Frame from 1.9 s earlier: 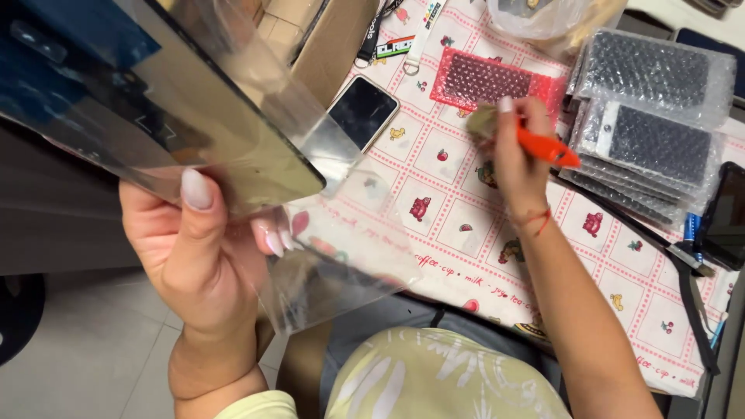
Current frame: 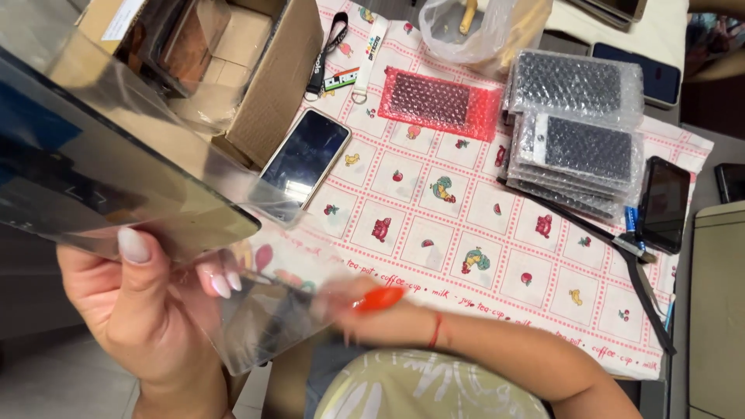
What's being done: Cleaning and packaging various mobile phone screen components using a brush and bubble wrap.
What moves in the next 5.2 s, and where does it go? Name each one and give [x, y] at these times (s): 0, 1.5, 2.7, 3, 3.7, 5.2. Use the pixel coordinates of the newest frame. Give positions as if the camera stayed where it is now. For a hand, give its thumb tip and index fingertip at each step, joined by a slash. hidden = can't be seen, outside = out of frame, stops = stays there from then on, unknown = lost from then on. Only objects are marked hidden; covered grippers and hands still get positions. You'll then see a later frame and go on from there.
phone screen panel, black front and blue-silver back: [58, 163] [114, 116] [203, 104] [208, 122] [176, 153] [215, 103]
paintbrush with orange handle: [355, 303] [612, 288] [643, 295] [633, 292] [587, 234] [502, 211]
clear plastic sleeve: [198, 198] [224, 167] [278, 190] [284, 197] [266, 209] [298, 187]
left hand: [142, 240]/[129, 213] [191, 214]/[185, 195] [247, 227]/[246, 212] [246, 235]/[238, 200] [237, 268]/[228, 268] [256, 217]/[254, 217]
right hand: [330, 305]/[325, 315] [533, 266]/[527, 276] [578, 297]/[575, 329] [582, 291]/[586, 319] [545, 269]/[540, 278] [447, 251]/[468, 255]

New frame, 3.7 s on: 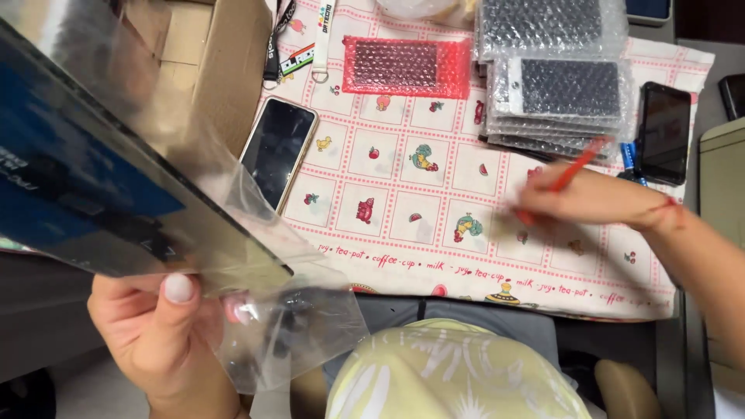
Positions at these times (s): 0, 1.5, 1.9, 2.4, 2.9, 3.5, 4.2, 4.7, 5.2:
phone screen panel, black front and blue-silver back: [87, 175] [124, 111] [148, 93] [350, 144] [385, 163] [419, 184] [423, 208] [423, 218] [415, 213]
paintbrush with orange handle: [553, 186] [461, 194] [516, 208] [572, 225] [603, 250] [617, 246] stops
clear plastic sleeve: [204, 215] [220, 165] [235, 146] [356, 173] [392, 206] [379, 220] stops
clear plastic film: hidden hidden hidden hidden hidden [436, 169] [428, 129] [590, 72] hidden
left hand: [181, 282]/[177, 282] [196, 225]/[199, 225] [214, 215]/[218, 209] [335, 199]/[345, 177] [376, 200]/[384, 196] [404, 226]/[413, 213] [415, 248]/[420, 226] [409, 234]/[405, 217] [403, 224]/[399, 209]
right hand: [530, 226]/[527, 236] [421, 225]/[444, 225] [456, 235]/[471, 247] [545, 228]/[562, 236] [616, 268]/[584, 234] [486, 166]/[482, 121] [469, 100]/[469, 98] [740, 32]/[707, 3] [683, 167]/[712, 148]

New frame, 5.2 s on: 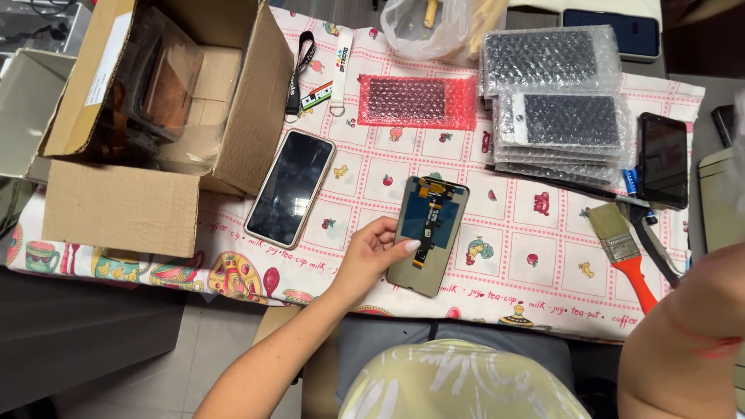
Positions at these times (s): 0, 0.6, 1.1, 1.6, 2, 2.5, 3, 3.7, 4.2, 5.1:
phone screen panel, black front and blue-silver back: [427, 235] [370, 196] [390, 234] [415, 238] [438, 218] [444, 225] [477, 254] [473, 241] stops
paintbrush with orange handle: [627, 262] [627, 262] [627, 262] [627, 262] [627, 262] [627, 262] [586, 208] [510, 167] [464, 173] [450, 218]
clear plastic sleeve: [413, 242] [413, 242] [413, 242] [413, 242] [413, 242] [424, 216] [427, 228] [408, 241] stops
left hand: [416, 245]/[412, 231] [364, 208]/[357, 197] [398, 239]/[381, 230] [392, 236]/[412, 239] [405, 259]/[421, 245] [420, 281]/[428, 252] [440, 334]/[466, 293] [450, 297]/[476, 274] [454, 284]/[471, 270] [452, 281]/[467, 270]
right hand: [680, 189]/[704, 171] [404, 277]/[402, 251] [414, 295]/[406, 280] [445, 240]/[466, 227] [501, 212]/[521, 213] [626, 274]/[651, 251] [612, 265]/[641, 218] [521, 216]/[518, 204] [467, 205]/[480, 202] [437, 249]/[444, 243]

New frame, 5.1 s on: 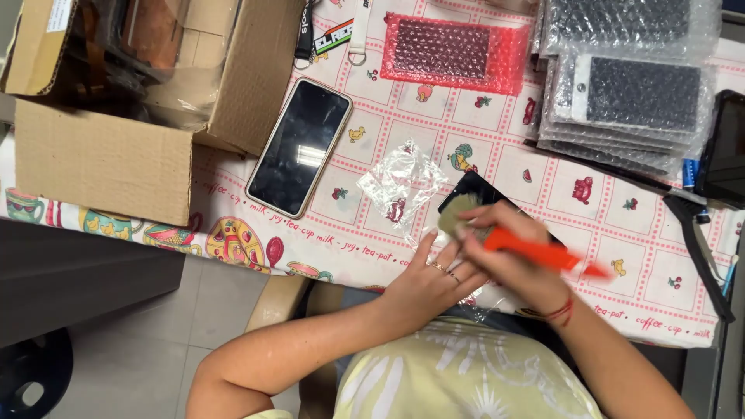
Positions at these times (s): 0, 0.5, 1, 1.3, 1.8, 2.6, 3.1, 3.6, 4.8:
paintbrush with orange handle: [518, 244] [538, 193] [517, 227] [530, 235] [569, 197] [565, 243] [569, 240] [564, 263] [585, 254]
left hand: [474, 270]/[492, 261] [475, 270]/[499, 260] [478, 265]/[496, 255] [471, 277]/[496, 263] [475, 263]/[504, 253] [477, 265]/[508, 253] [477, 266]/[501, 257] [460, 262]/[473, 244] [467, 264]/[481, 242]
right hand: [461, 234]/[469, 228] [488, 181]/[501, 180] [463, 227]/[473, 221] [478, 228]/[483, 233] [517, 185]/[530, 193] [508, 225]/[518, 228] [512, 227]/[525, 229] [508, 247]/[517, 250] [545, 227]/[550, 237]

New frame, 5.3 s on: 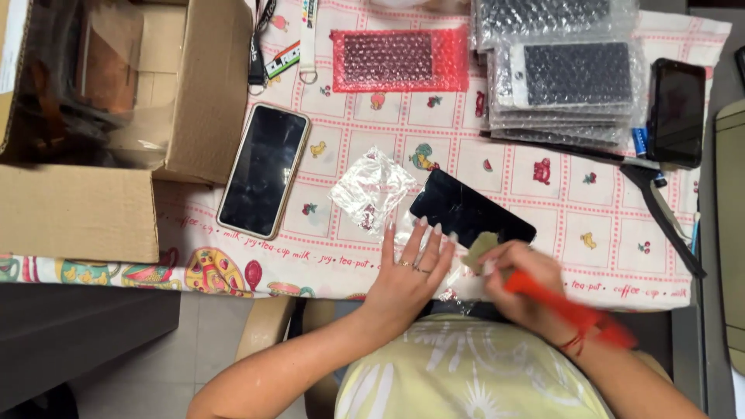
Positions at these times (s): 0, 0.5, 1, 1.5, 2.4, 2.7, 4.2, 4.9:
paintbrush with orange handle: [538, 291] [573, 237] [553, 287] [570, 285] [598, 265] [554, 241] [562, 249] [635, 260]
left hand: [451, 267]/[452, 241] [444, 268]/[462, 245] [436, 261]/[460, 245] [428, 263]/[464, 246] [415, 274]/[469, 250] [431, 264]/[465, 250] [437, 258]/[465, 253] [428, 263]/[467, 253]
right hand: [485, 268]/[495, 277] [527, 211]/[536, 220] [503, 274]/[509, 270] [512, 278]/[518, 274] [535, 247]/[537, 225] [487, 233]/[483, 222] [510, 225]/[506, 218] [568, 252]/[564, 254]

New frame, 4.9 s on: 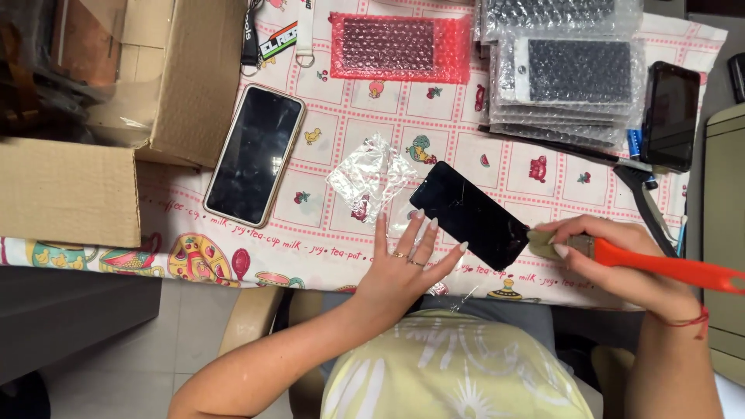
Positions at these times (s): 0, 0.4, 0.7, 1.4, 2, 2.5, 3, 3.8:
paintbrush with orange handle: [629, 258] [543, 198] [489, 167] [498, 172] [500, 166] [521, 168] [493, 142] [469, 133]
right hand: [563, 249]/[559, 250] [482, 218]/[472, 204] [431, 181]/[425, 165] [459, 209]/[438, 200] [472, 206]/[470, 203] [489, 205]/[483, 206] [440, 163]/[439, 159] [421, 168]/[419, 148]

